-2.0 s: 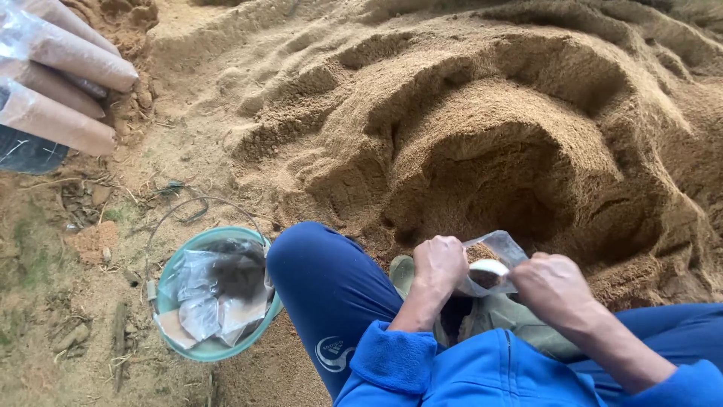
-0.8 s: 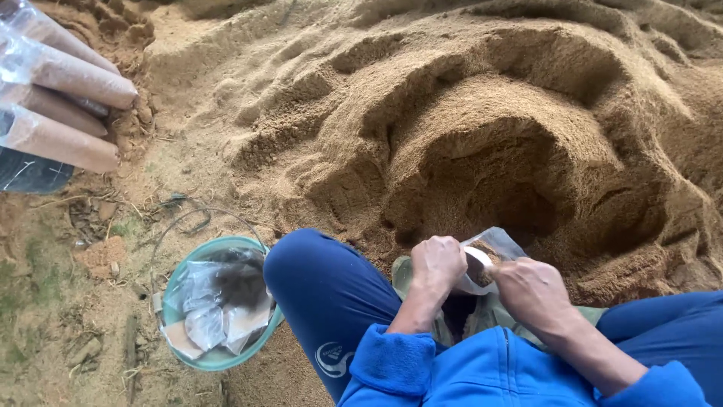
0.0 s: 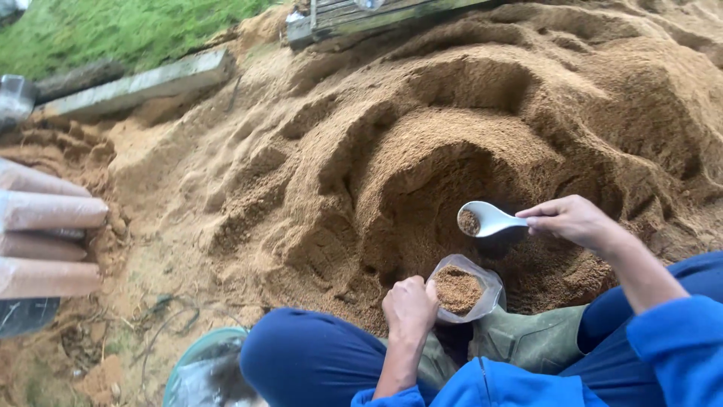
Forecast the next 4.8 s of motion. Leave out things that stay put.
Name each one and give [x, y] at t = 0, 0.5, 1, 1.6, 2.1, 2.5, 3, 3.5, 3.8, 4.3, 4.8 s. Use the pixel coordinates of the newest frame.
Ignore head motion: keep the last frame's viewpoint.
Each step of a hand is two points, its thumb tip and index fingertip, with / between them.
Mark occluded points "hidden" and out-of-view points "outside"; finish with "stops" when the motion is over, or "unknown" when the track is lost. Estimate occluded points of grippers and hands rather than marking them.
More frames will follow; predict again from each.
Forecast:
white plastic scoop: [493, 219] [511, 234] [473, 243] [481, 233] [485, 259] [472, 281] [487, 221] [510, 229] [477, 242] [473, 238] [486, 230]
left hand: [431, 281]/[420, 294] [424, 279]/[419, 294] [426, 280]/[421, 294] [433, 292]/[429, 299] [427, 286]/[423, 292] [425, 287]/[423, 292] [429, 295]/[423, 301] [422, 295]/[424, 306] [425, 296]/[426, 306] [422, 300]/[427, 309] [421, 295]/[422, 302]
right hand: [530, 226]/[520, 219] [526, 239]/[521, 240] [485, 249]/[479, 244] [510, 245]/[501, 240] [527, 277]/[512, 265] [510, 295]/[494, 277] [522, 237]/[512, 234] [530, 241]/[524, 243] [493, 250]/[487, 247] [497, 254]/[488, 246] [523, 244]/[510, 236]

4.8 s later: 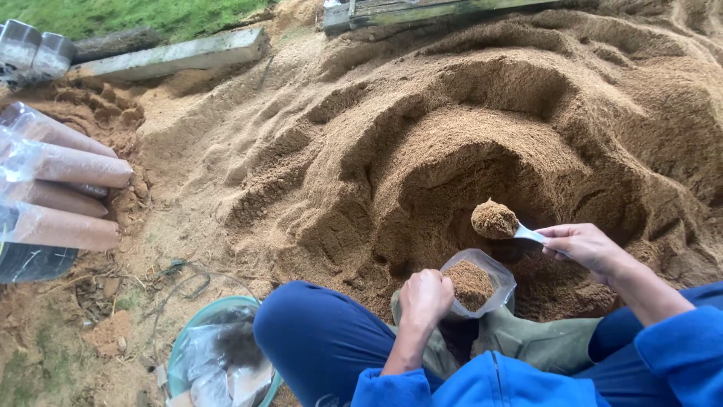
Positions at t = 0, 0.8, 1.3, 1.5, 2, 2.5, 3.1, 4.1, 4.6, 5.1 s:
white plastic scoop: [511, 227] [489, 275] [468, 292] [483, 277] [513, 217] [498, 232] [494, 229] [487, 276] [472, 275] [456, 279]
clear plastic bag of sawdust: [477, 285] [476, 284] [474, 277] [476, 282] [475, 281] [478, 279] [474, 279] [476, 284] [470, 280] [467, 265]
right hand: [548, 244]/[535, 236] [538, 298]/[522, 277] [493, 300]/[496, 305] [514, 283]/[512, 283] [548, 226]/[539, 225] [516, 243]/[511, 240] [521, 246]/[513, 237] [530, 290]/[516, 279] [505, 284]/[498, 284] [468, 297]/[475, 299]

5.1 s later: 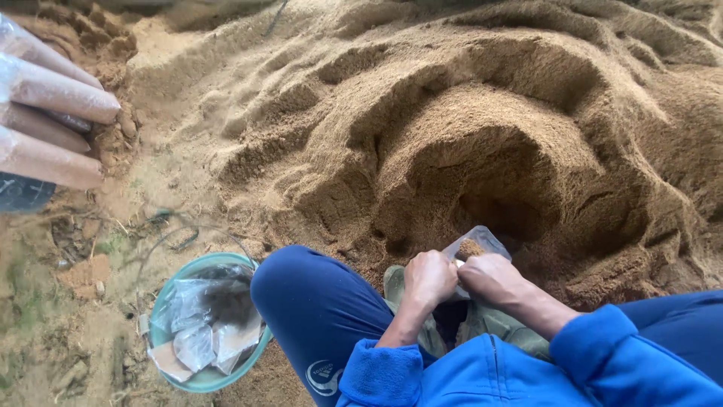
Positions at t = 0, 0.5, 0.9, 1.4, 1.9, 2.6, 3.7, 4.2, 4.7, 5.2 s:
white plastic scoop: [459, 265] [482, 261] [463, 289] [476, 266] [480, 260] [483, 267] [477, 274] [481, 274] [483, 283] [480, 285]
clear plastic bag of sawdust: [477, 252] [477, 265] [473, 262] [476, 265] stops
left hand: [451, 268]/[445, 278] [448, 274]/[439, 279] [450, 275]/[446, 281] [452, 275]/[441, 277] [455, 274]/[443, 280] [450, 280]/[444, 281] stops
right hand: [468, 284]/[475, 287] [511, 278]/[513, 290] [476, 297]/[480, 308] [509, 277]/[499, 280] [500, 273]/[496, 283] [505, 293]/[506, 295] [501, 293]/[497, 289] [509, 292]/[502, 287] [511, 293]/[505, 292] [511, 298]/[507, 298]

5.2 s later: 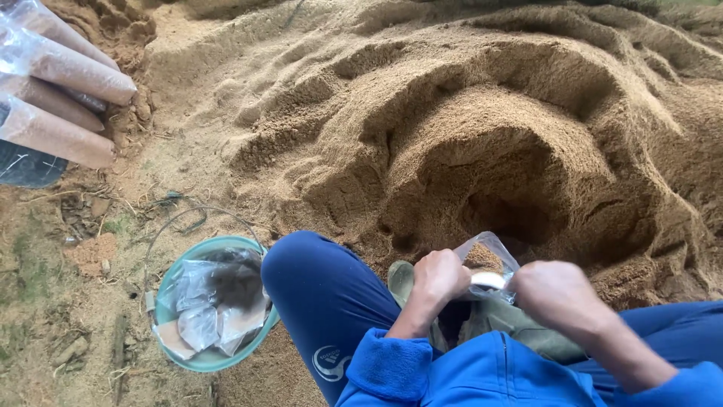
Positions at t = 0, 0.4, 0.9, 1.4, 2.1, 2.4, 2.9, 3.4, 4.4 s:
white plastic scoop: [489, 282] [488, 287] [484, 255] [486, 267] [555, 224] [581, 233] [568, 254] [506, 235] [527, 226]
left hand: [457, 274]/[450, 277] [459, 273]/[448, 275] [460, 271]/[449, 274] [458, 269]/[448, 273] [467, 261]/[444, 277] [462, 263]/[449, 279] [462, 255]/[446, 270] [467, 257]/[450, 268] [456, 264]/[446, 270]
right hand: [520, 295]/[515, 295] [520, 303]/[509, 298] [505, 271]/[505, 284] [510, 285]/[508, 287] [592, 246]/[578, 242] [600, 248]/[589, 251] [584, 274]/[582, 288] [513, 247]/[507, 247] [558, 249]/[543, 242]

